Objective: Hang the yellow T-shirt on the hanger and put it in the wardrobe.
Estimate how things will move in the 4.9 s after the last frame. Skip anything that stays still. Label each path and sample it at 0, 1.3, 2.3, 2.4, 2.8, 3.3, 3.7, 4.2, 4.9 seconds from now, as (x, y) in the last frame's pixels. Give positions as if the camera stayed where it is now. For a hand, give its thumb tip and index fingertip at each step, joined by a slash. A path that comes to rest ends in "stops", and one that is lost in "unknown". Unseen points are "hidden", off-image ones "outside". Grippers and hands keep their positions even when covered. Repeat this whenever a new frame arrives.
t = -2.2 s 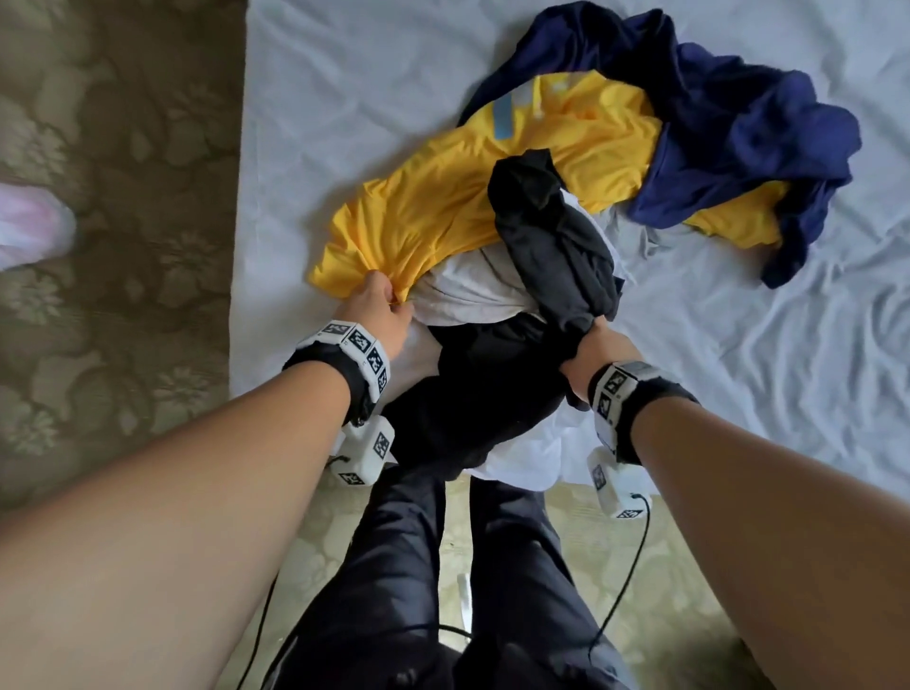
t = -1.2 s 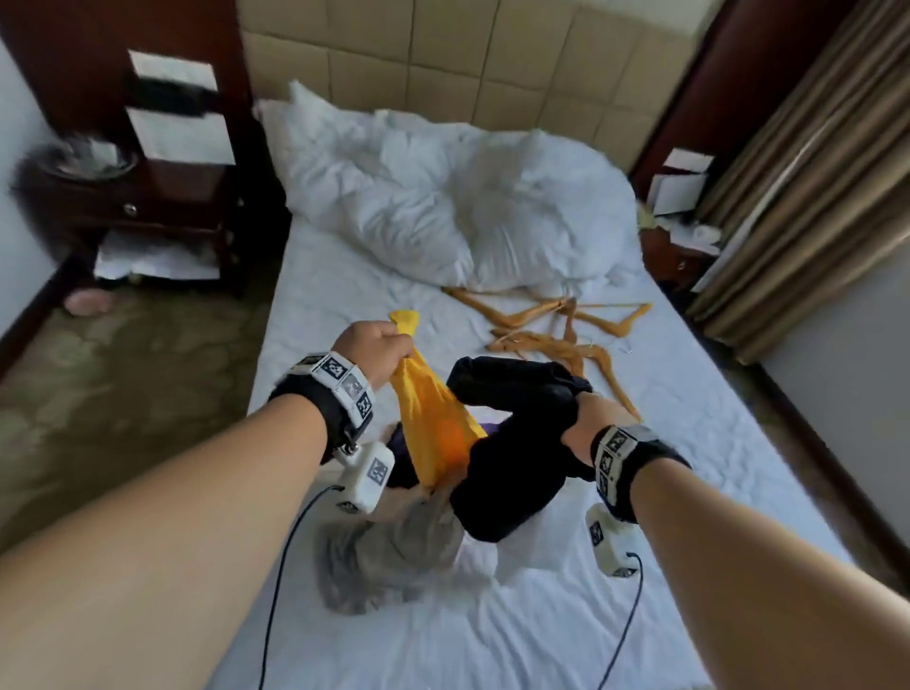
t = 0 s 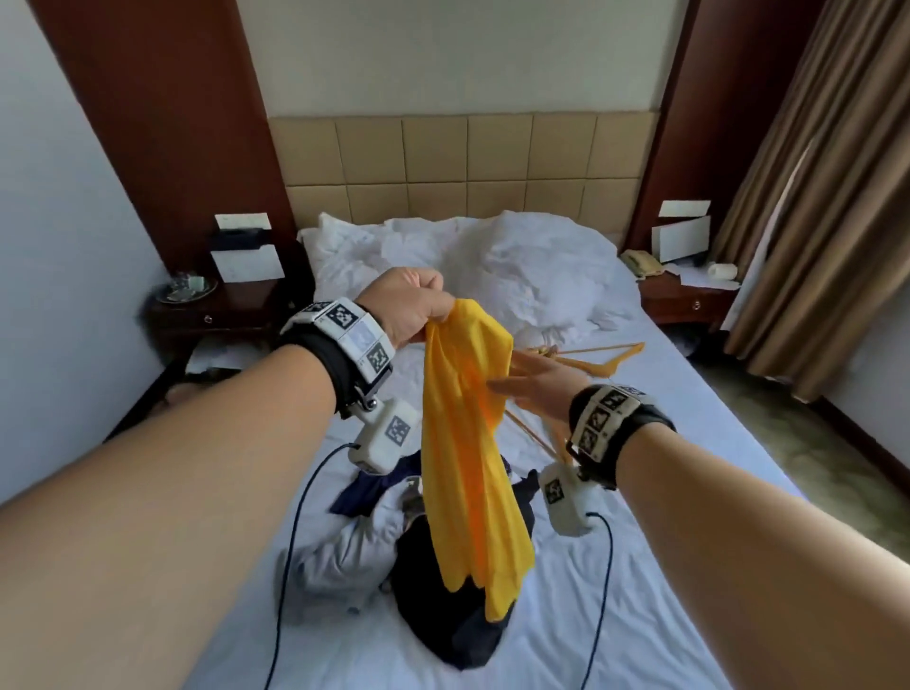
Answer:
yellow T-shirt: (469, 448) (463, 410) (459, 431) (468, 431) (521, 479) (515, 444) (480, 489) (494, 496) (505, 491)
left hand: (446, 316)/(425, 301) (433, 301)/(446, 295) (460, 370)/(462, 372) (455, 378)/(459, 358) (525, 432)/(527, 411) (504, 356)/(505, 362) (436, 412)/(421, 406) (445, 419)/(438, 423) (439, 437)/(441, 440)
right hand: (493, 389)/(486, 362) (519, 401)/(522, 400) (484, 430)/(489, 443) (500, 412)/(502, 429) (531, 450)/(506, 438) (551, 444)/(555, 448) (559, 429)/(544, 424) (586, 428)/(583, 435) (571, 430)/(571, 430)

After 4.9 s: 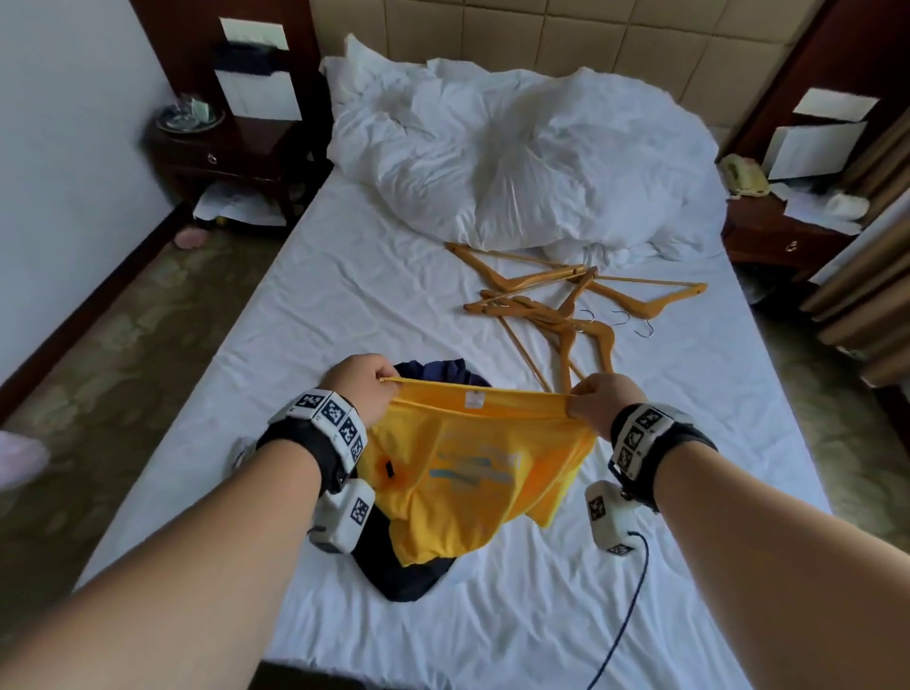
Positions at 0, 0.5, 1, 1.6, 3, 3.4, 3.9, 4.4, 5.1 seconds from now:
yellow T-shirt: (462, 467) (437, 432) (433, 395) (461, 382) (478, 404) (476, 406) (478, 407) (483, 410) (481, 433)
left hand: (395, 382)/(396, 387) (407, 336)/(407, 340) (408, 285)/(391, 300) (432, 282)/(424, 286) (451, 325)/(446, 331) (454, 332)/(450, 337) (463, 331)/(460, 335) (477, 332)/(475, 328) (489, 347)/(481, 347)
right hand: (569, 408)/(570, 406) (555, 370)/(554, 368) (530, 307)/(528, 319) (523, 308)/(525, 313) (527, 318)/(542, 302) (528, 319)/(531, 313) (538, 316)/(542, 310) (544, 313)/(540, 308) (534, 321)/(528, 316)

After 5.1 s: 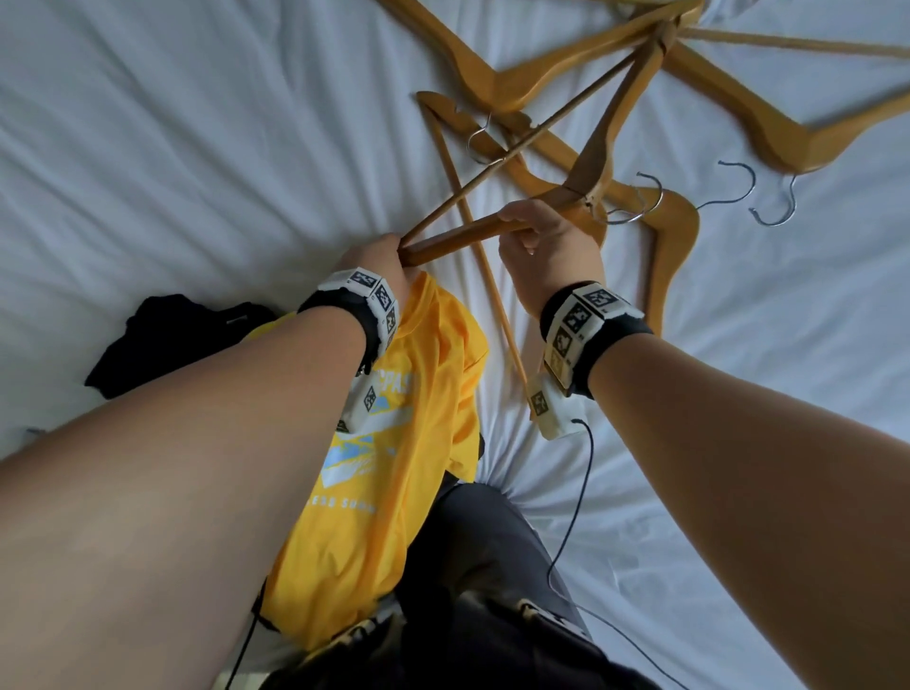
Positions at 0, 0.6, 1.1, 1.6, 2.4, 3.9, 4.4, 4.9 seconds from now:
yellow T-shirt: (384, 455) (389, 462) (382, 466) (359, 476) outside hidden hidden hidden
wooden hanger: (580, 196) (611, 239) (604, 261) (612, 252) hidden hidden hidden hidden
left hand: (418, 264)/(408, 254) (417, 283)/(418, 261) (428, 322)/(417, 294) (395, 324)/(380, 302) outside unknown
right hand: (508, 232)/(500, 211) (531, 274)/(533, 228) (510, 255)/(495, 295) (503, 258)/(484, 282) outside unknown

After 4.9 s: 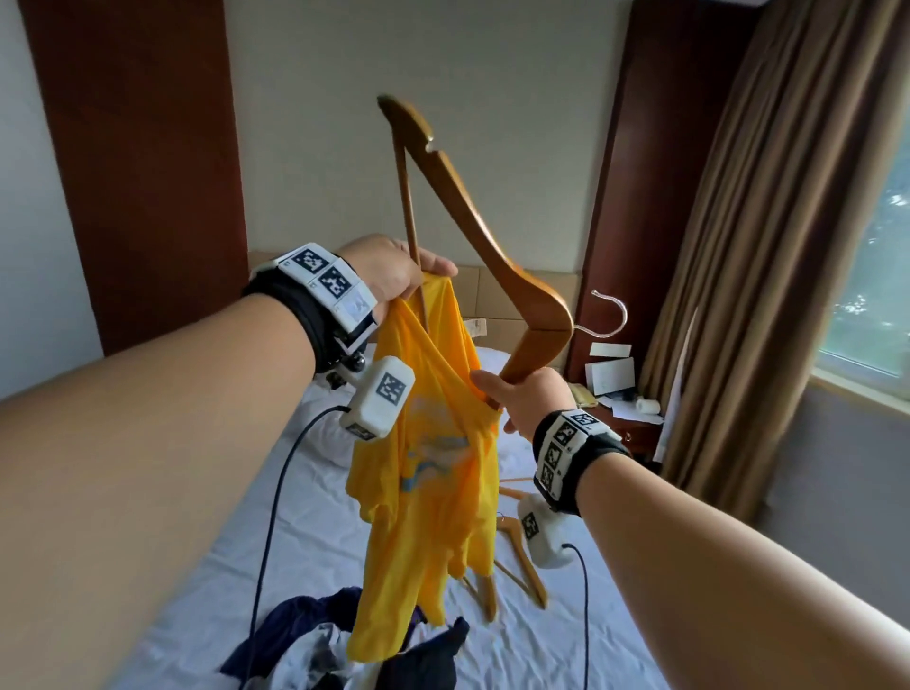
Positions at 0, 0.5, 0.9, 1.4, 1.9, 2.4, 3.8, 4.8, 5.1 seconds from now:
yellow T-shirt: (427, 455) (432, 473) (432, 487) (537, 502) (595, 466) (545, 454) (513, 460) (533, 532) (527, 533)
wooden hanger: (543, 316) (534, 328) (530, 322) (610, 362) (647, 345) (598, 352) (535, 321) (522, 394) (509, 401)
left hand: (397, 298)/(451, 274) (383, 320)/(426, 300) (360, 334)/(401, 302) (447, 363)/(439, 384) (531, 329)/(543, 333) (466, 337)/(458, 346) (470, 336)/(459, 348) (513, 399)/(507, 404) (502, 408)/(495, 414)
right hand: (478, 365)/(494, 396) (489, 372)/(511, 398) (506, 376)/(525, 393) (617, 411)/(615, 403) (635, 366)/(644, 355) (606, 375)/(608, 359) (546, 340)/(542, 314) (581, 421)/(575, 413) (578, 429)/(571, 426)

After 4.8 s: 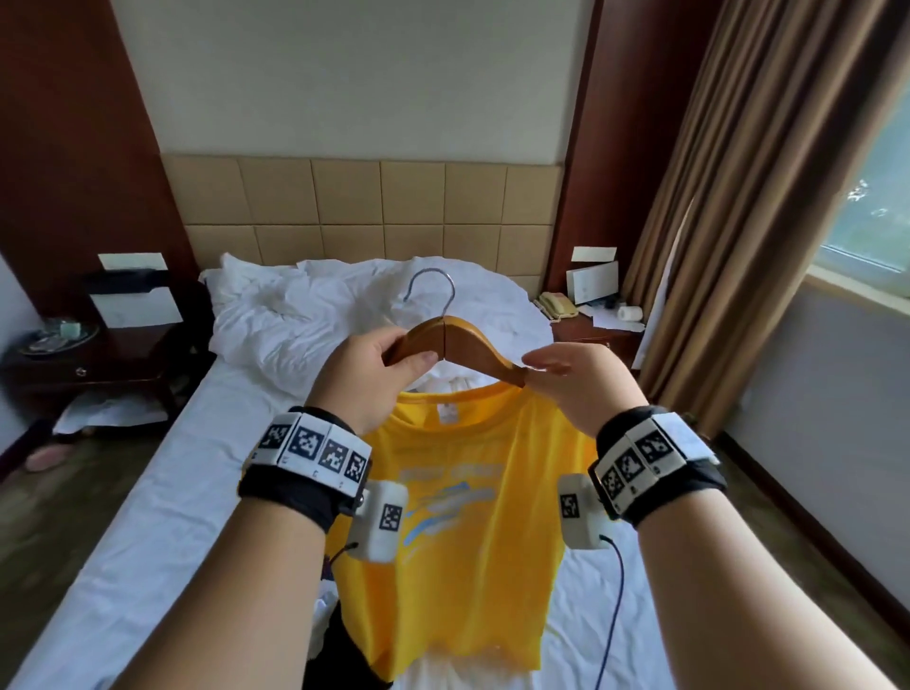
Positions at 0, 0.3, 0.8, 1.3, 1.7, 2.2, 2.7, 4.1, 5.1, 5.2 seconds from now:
yellow T-shirt: (458, 519) (452, 518) (437, 504) (434, 492) (425, 503) (415, 494) (417, 507) (543, 555) (218, 619) (170, 638)
wooden hanger: (445, 341) (430, 350) (411, 341) (397, 329) (419, 356) (454, 334) (494, 347) (524, 329) (160, 388) (76, 385)
left hand: (432, 349)/(426, 354) (419, 360)/(412, 367) (397, 351)/(395, 354) (388, 338)/(387, 339) (410, 365)/(409, 361) (343, 377)/(353, 376) (341, 373)/(344, 374) (466, 399)/(444, 380) (66, 498)/(31, 552) outside
right hand: (527, 370)/(522, 357) (525, 378)/(516, 374) (606, 383)/(576, 363) (590, 407)/(571, 394) (467, 375)/(464, 367) (477, 364)/(489, 371) (511, 375)/(527, 372) (563, 362)/(587, 374) (235, 426)/(263, 404) (215, 417)/(252, 380)

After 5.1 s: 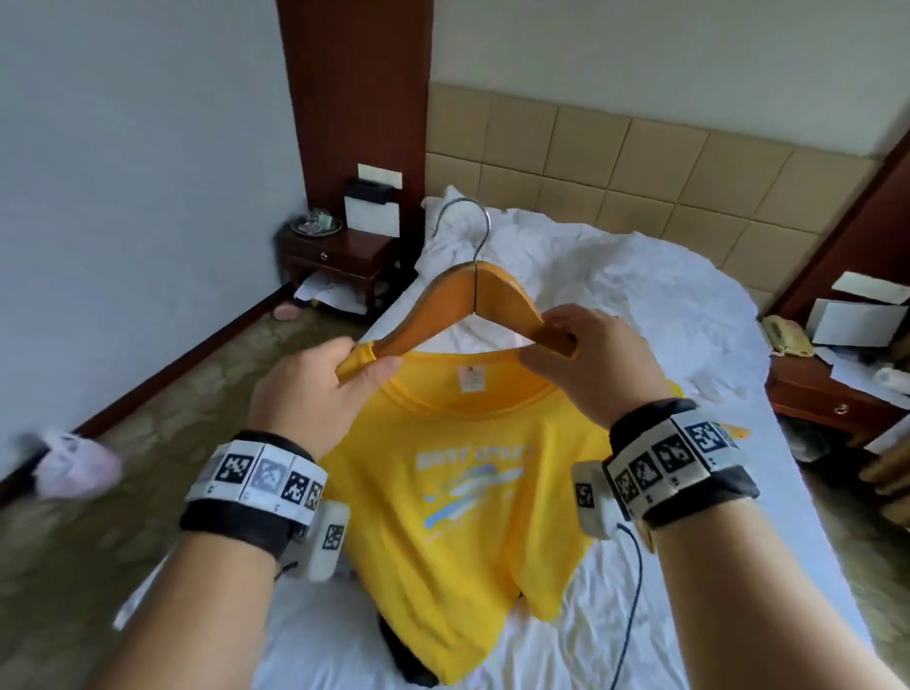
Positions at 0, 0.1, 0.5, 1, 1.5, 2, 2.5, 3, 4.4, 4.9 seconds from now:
yellow T-shirt: (469, 505) (438, 501) (321, 576) outside outside outside hidden hidden hidden hidden
wooden hanger: (475, 292) (427, 268) (243, 317) outside hidden hidden hidden hidden hidden hidden
left hand: (396, 357)/(358, 386) (345, 345)/(302, 385) (1, 525)/outside unknown
right hand: (521, 348)/(538, 336) (514, 334)/(534, 310) (405, 378)/(429, 361) outside/(72, 443) outside outside outside unknown

